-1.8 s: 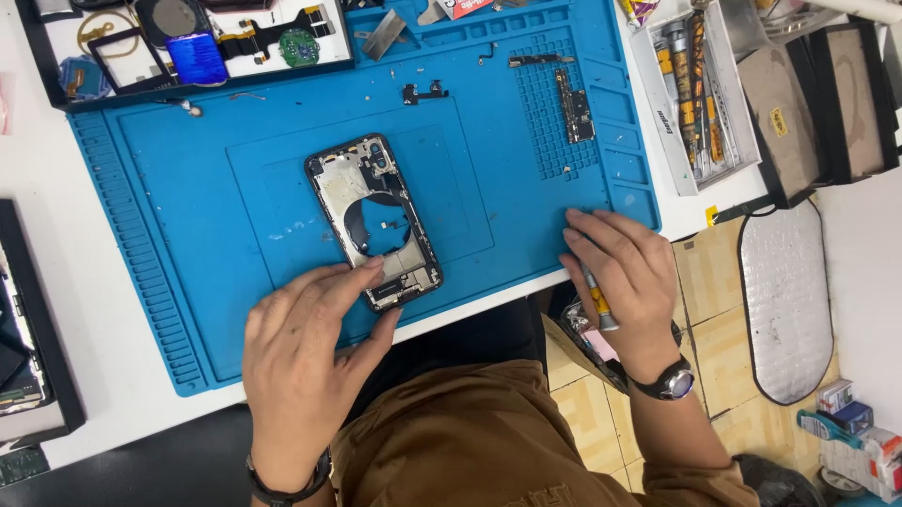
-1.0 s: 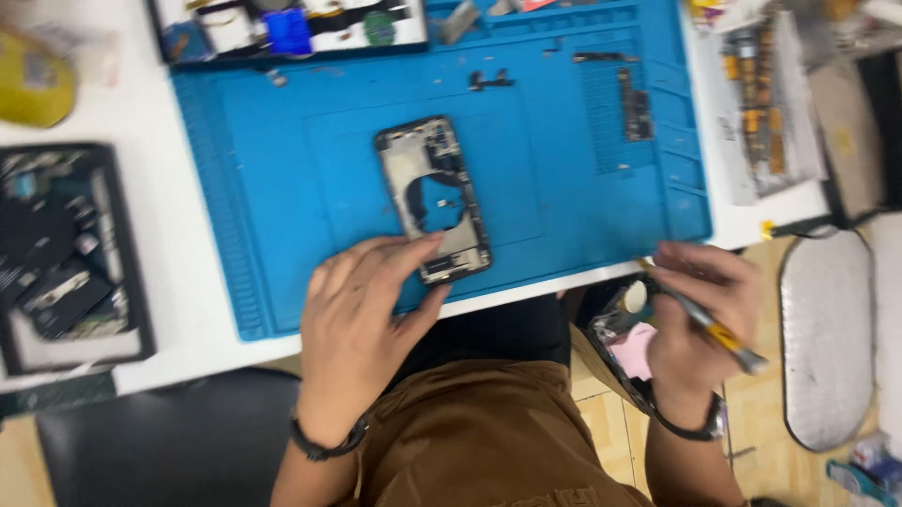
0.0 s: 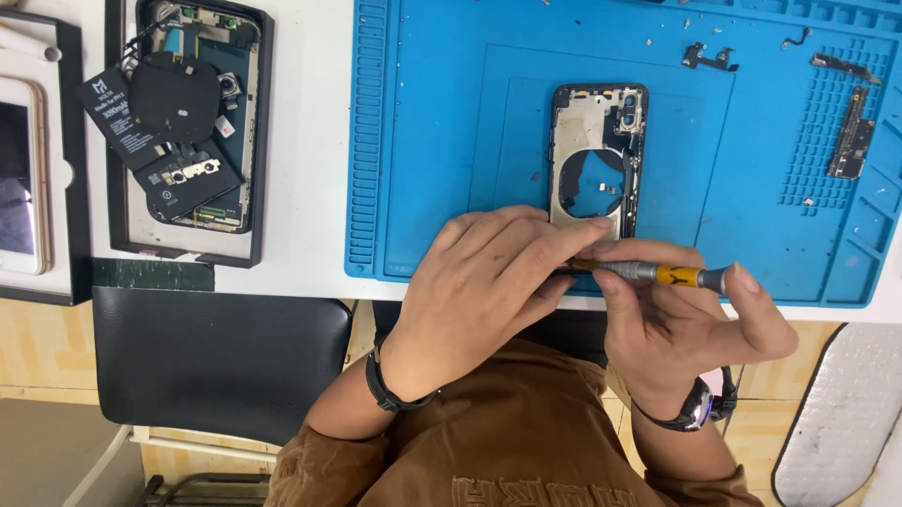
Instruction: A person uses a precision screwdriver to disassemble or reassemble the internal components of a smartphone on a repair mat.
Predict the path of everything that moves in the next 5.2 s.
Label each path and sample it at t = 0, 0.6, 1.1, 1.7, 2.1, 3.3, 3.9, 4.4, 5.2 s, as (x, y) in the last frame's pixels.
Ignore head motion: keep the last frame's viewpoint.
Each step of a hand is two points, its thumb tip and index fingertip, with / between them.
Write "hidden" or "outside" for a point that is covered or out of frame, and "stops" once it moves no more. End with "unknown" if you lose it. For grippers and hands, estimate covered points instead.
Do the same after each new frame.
silver screwdriver with yellow band: (648, 272) (652, 278) (599, 303) hidden hidden (684, 311) (816, 369) (797, 352) (795, 370)
left hand: (563, 266)/(595, 226) (571, 270)/(599, 223) (569, 304)/(617, 239) (611, 342)/(639, 256) (599, 325)/(636, 246) (567, 299)/(618, 242) (588, 282)/(617, 228) (586, 280)/(614, 227) (585, 283)/(618, 234)
right hand: (621, 265)/(711, 281) (618, 278)/(719, 291) (564, 302)/(580, 313) (648, 412)/(676, 390) (615, 372)/(643, 363) (625, 301)/(796, 317) (779, 306)/(809, 301) (769, 299)/(787, 283) (768, 321)/(776, 311)

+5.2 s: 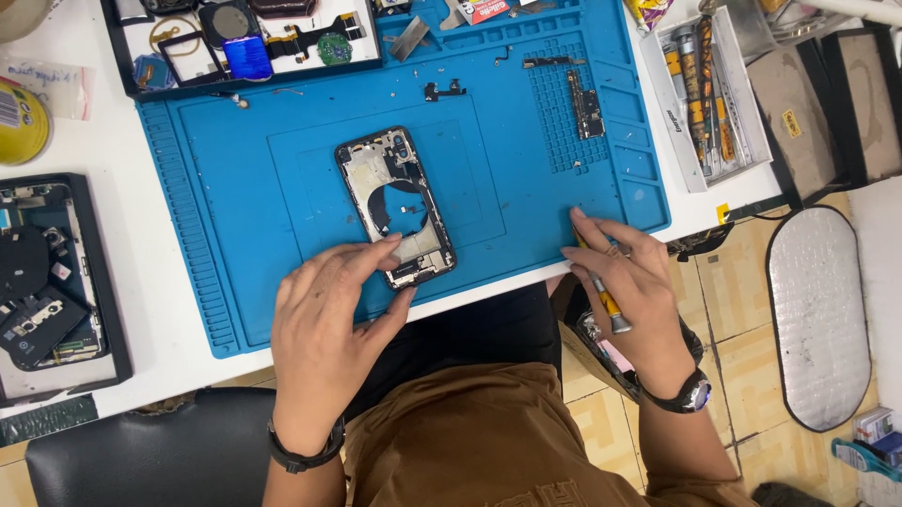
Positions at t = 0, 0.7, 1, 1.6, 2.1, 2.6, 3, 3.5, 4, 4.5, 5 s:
silver screwdriver with yellow band: (603, 293) (355, 255) (344, 250) (314, 290) (343, 271) (445, 257) (887, 135) hidden hidden hidden hidden
worn orange screwdriver with silver cap: (692, 87) (692, 87) (692, 87) (692, 87) (692, 87) (692, 87) (692, 87) (692, 71) (597, 150) (457, 266) (466, 279)
left hand: (407, 286)/(397, 240) (389, 277)/(373, 234) (386, 278)/(371, 233) (385, 281)/(368, 234) (392, 280)/(364, 233) (389, 278)/(367, 231) (407, 296)/(379, 232) (427, 295)/(400, 229) (405, 278)/(386, 232) (391, 269)/(374, 230) (387, 269)/(372, 232)
right hand: (577, 263)/(567, 254) (403, 274)/(432, 251) (403, 270)/(431, 251) (385, 310)/(376, 294) (424, 264)/(455, 237) (518, 262)/(579, 236) (806, 167)/(880, 131) (718, 113)/(729, 90) (628, 249)/(621, 268) (411, 274)/(399, 233) (427, 296)/(413, 264)

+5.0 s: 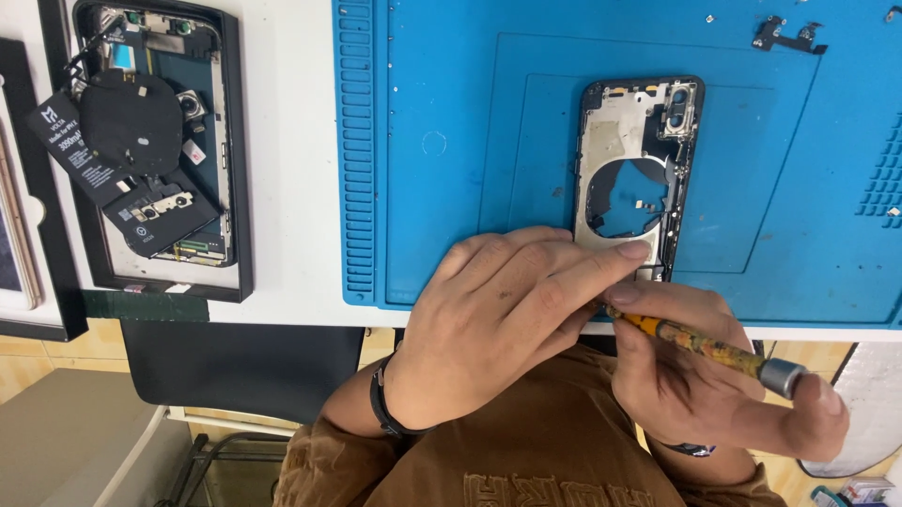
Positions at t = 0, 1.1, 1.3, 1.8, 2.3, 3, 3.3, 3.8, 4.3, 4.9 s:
worn orange screwdriver with silver cap: (702, 345) (692, 404) (717, 446) (701, 451) (716, 434) (887, 464) (883, 435) (835, 415) (855, 438) outside
left hand: (582, 276)/(621, 251) (579, 315)/(627, 254) (591, 317)/(644, 266) (596, 311)/(636, 271) (597, 309)/(635, 269) (603, 316)/(642, 257) (609, 316)/(648, 257) (605, 316)/(643, 260) (604, 319)/(638, 265) (607, 320)/(645, 273)
right hand: (645, 350)/(744, 383) (648, 389)/(697, 414) (620, 429)/(744, 499) (635, 374)/(795, 490) (628, 351)/(820, 476) (824, 360)/(844, 356) (812, 333)/(840, 333) (788, 327)/(811, 324) (796, 342)/(817, 347) (857, 386)/(871, 397)

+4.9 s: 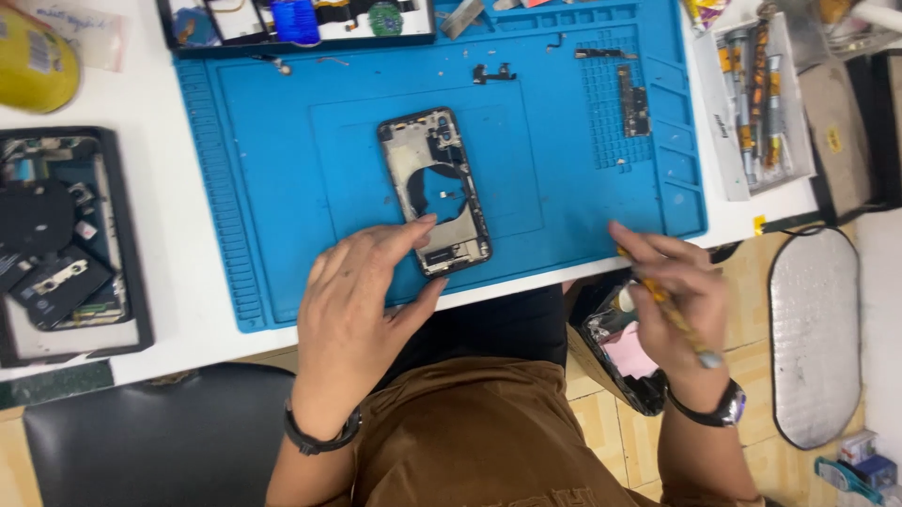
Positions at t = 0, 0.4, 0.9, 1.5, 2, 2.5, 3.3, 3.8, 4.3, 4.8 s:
worn orange screwdriver with silver cap: (669, 310) (606, 271) (422, 221) (431, 263) (408, 270) (426, 258) (407, 281) (401, 288) (411, 301) (429, 272)
left hand: (439, 276)/(430, 223) (429, 263)/(410, 209) (420, 256)/(393, 194) (422, 257)/(392, 197) (425, 263)/(393, 201) (424, 274)/(393, 216) (436, 271)/(426, 251) (444, 283)/(425, 265) (367, 432)/(409, 404) (379, 314)/(365, 294)
right hand: (632, 279)/(640, 282) (559, 266)/(658, 249) (415, 235)/(411, 207) (410, 262)/(438, 241) (400, 275)/(414, 271) (417, 257)/(436, 253) (446, 333)/(408, 272) (432, 326)/(414, 277) (419, 305)/(412, 307) (415, 277)/(441, 260)

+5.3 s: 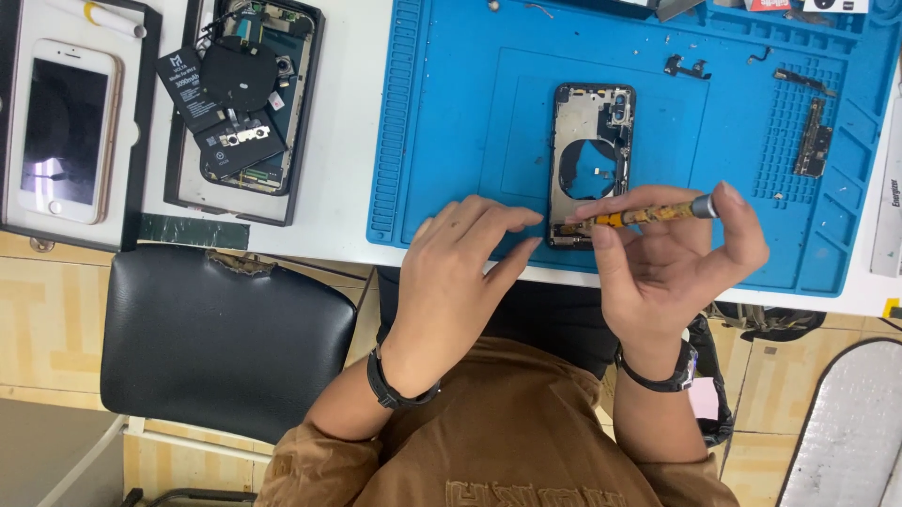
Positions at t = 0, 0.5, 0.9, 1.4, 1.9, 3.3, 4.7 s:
worn orange screwdriver with silver cap: (643, 215) (742, 230) (744, 473) (764, 449) (735, 435) (631, 208) (648, 216)
left hand: (534, 239)/(535, 221) (587, 237)/(586, 228) (778, 225)/(779, 217) (775, 228)/(798, 222) (753, 237)/(799, 225) (558, 241)/(556, 190) outside
right hand: (597, 221)/(705, 194) (673, 240)/(863, 229) (813, 504)/(710, 439) (817, 475)/(735, 423) (746, 440)/(712, 409) (584, 215)/(683, 191) (612, 236)/(674, 190)

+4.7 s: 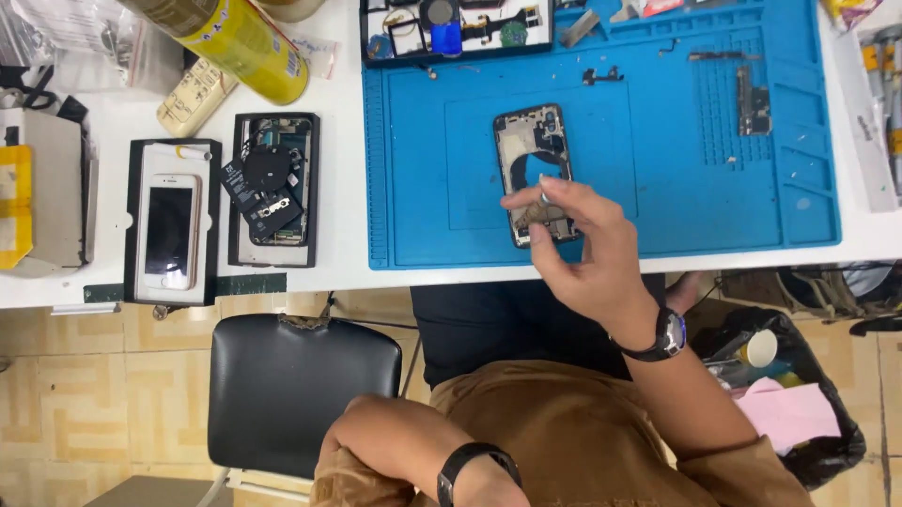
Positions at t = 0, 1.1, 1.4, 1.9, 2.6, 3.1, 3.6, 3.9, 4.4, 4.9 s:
worn orange screwdriver with silver cap: (543, 201) (535, 209) (550, 198) (582, 187) (732, 409) (711, 401) (628, 326) (593, 300) (626, 294) (612, 243)
left hand: outside (476, 227)/(485, 208) (484, 231)/(489, 213) (520, 233)/(521, 228) (724, 188)/(726, 180) (715, 188)/(740, 172) (540, 248)/(527, 208) (537, 238)/(527, 203) (532, 232)/(527, 203) (530, 226)/(530, 198)
right hand: (530, 225)/(543, 175) (521, 224)/(554, 171) (536, 218)/(586, 152) (559, 210)/(617, 146) (673, 404)/(734, 389) (679, 398)/(673, 384) (602, 341)/(679, 299) (582, 324)/(608, 271) (600, 293)/(605, 292) (577, 233)/(605, 243)

